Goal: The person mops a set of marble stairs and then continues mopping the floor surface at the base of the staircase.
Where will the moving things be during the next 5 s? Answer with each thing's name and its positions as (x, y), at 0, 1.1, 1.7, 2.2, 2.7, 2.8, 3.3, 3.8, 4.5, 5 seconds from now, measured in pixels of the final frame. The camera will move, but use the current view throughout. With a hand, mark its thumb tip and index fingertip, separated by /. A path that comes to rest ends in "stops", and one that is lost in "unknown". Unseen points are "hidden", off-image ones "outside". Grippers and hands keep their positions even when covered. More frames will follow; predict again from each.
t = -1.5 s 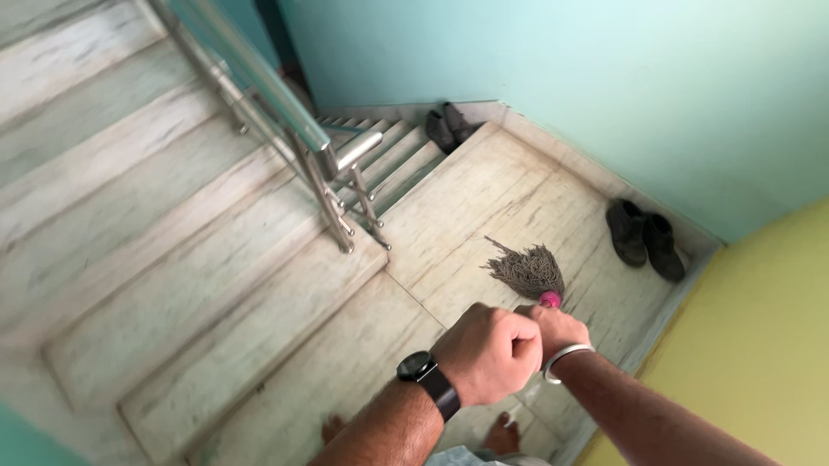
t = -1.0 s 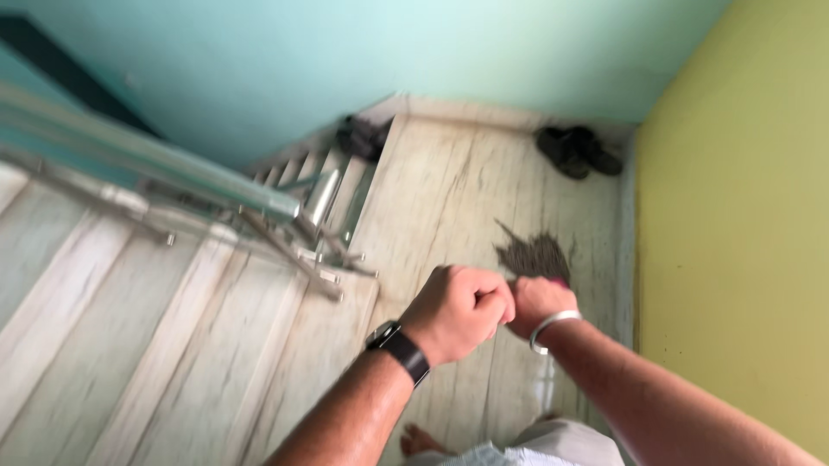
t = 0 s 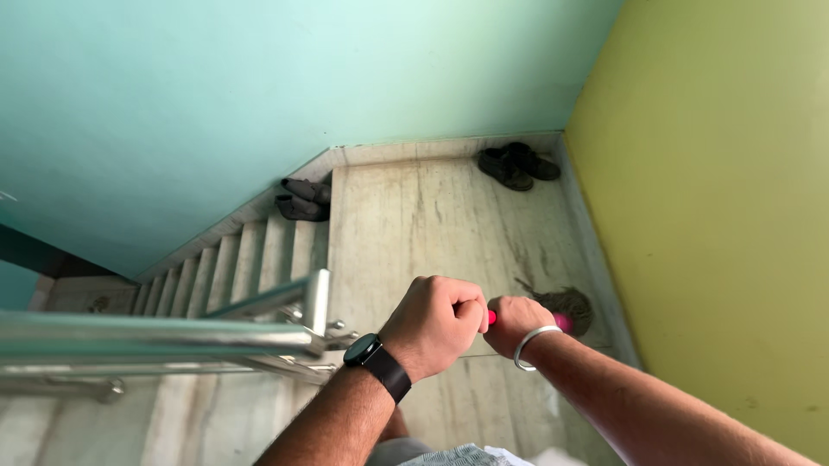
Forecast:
string mop with pink-red handle: (560, 321) (375, 194) (537, 192) (573, 210) (456, 133) (424, 119) (341, 126) (432, 166) (501, 205) (410, 277)
left hand: (474, 302)/(482, 324) (367, 235)/(373, 240) (467, 221)/(478, 234) (473, 186)/(482, 204) (376, 146)/(384, 158) (357, 141)/(364, 152) (341, 165)/(343, 173) (450, 191)/(459, 198) (494, 225)/(500, 237) (334, 324)/(344, 342)
right hand: (490, 324)/(497, 329) (374, 252)/(383, 251) (487, 249)/(493, 248) (506, 243)/(507, 247) (414, 192)/(422, 191) (391, 180)/(398, 180) (348, 208)/(346, 204) (430, 238)/(424, 236) (479, 263)/(478, 256) (384, 321)/(389, 321)

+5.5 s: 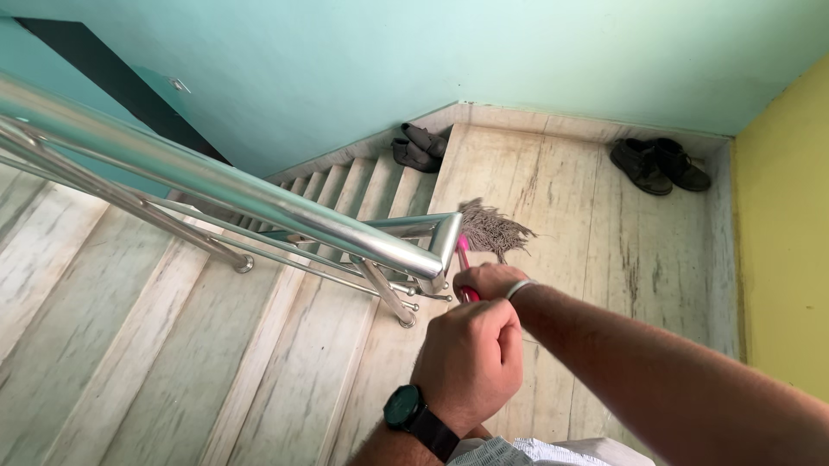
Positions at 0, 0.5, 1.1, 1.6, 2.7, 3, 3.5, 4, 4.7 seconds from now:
string mop with pink-red handle: (462, 246) (576, 308) (756, 444) outside outside outside outside outside outside
left hand: (510, 316)/(504, 330) (662, 441)/(666, 456) outside outside outside outside outside outside outside
right hand: (470, 298)/(462, 296) (566, 364)/(555, 358) outside/(665, 458) outside outside outside outside outside outside

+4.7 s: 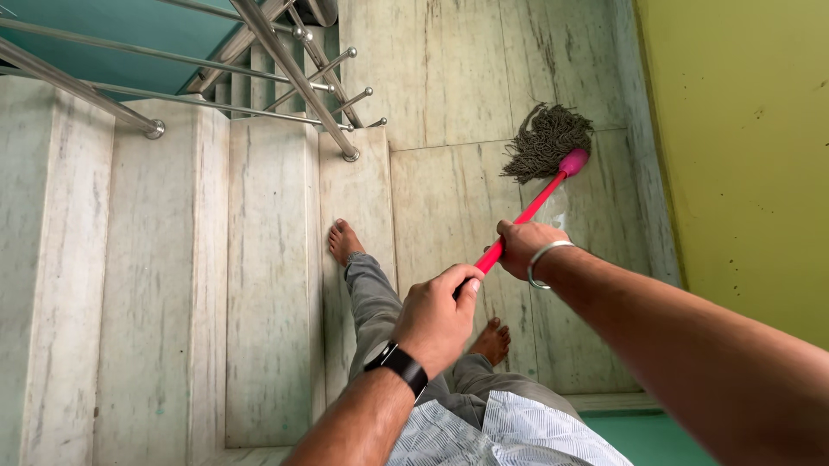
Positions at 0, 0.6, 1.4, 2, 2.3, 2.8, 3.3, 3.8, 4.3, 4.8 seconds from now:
string mop with pink-red handle: (569, 168) (561, 192) (563, 197) (545, 117) (521, 83) (506, 84) (539, 115) (522, 97) (494, 43) (537, 74)
left hand: (474, 280)/(476, 277) (464, 282)/(470, 284) (501, 328)/(501, 322) (466, 225)/(469, 215) (426, 163)/(435, 154) (330, 218)/(323, 214) (366, 272)/(364, 255) (383, 129)/(410, 159) (367, 148)/(392, 142) (372, 186)/(404, 174)
right hand: (496, 252)/(509, 241) (486, 256)/(493, 244) (492, 277)/(509, 268) (493, 210)/(504, 198) (447, 165)/(484, 159) (458, 164)/(481, 168) (455, 193)/(469, 199) (444, 155)/(454, 158) (366, 287)/(377, 302) (351, 282)/(369, 296)

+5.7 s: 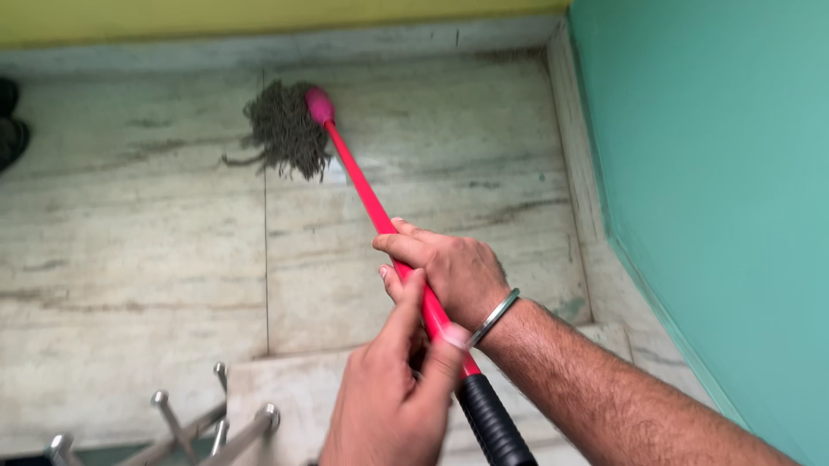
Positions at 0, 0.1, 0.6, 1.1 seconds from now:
string mop with pink-red handle: (324, 114) (327, 120) (343, 163) (355, 279)
left hand: (461, 345)/(403, 273) (447, 314)/(428, 242) (531, 254)/(519, 250) (551, 382)/(537, 370)
right hand: (386, 271)/(382, 244) (387, 253)/(380, 223) (407, 212)/(402, 194) (420, 236)/(407, 228)

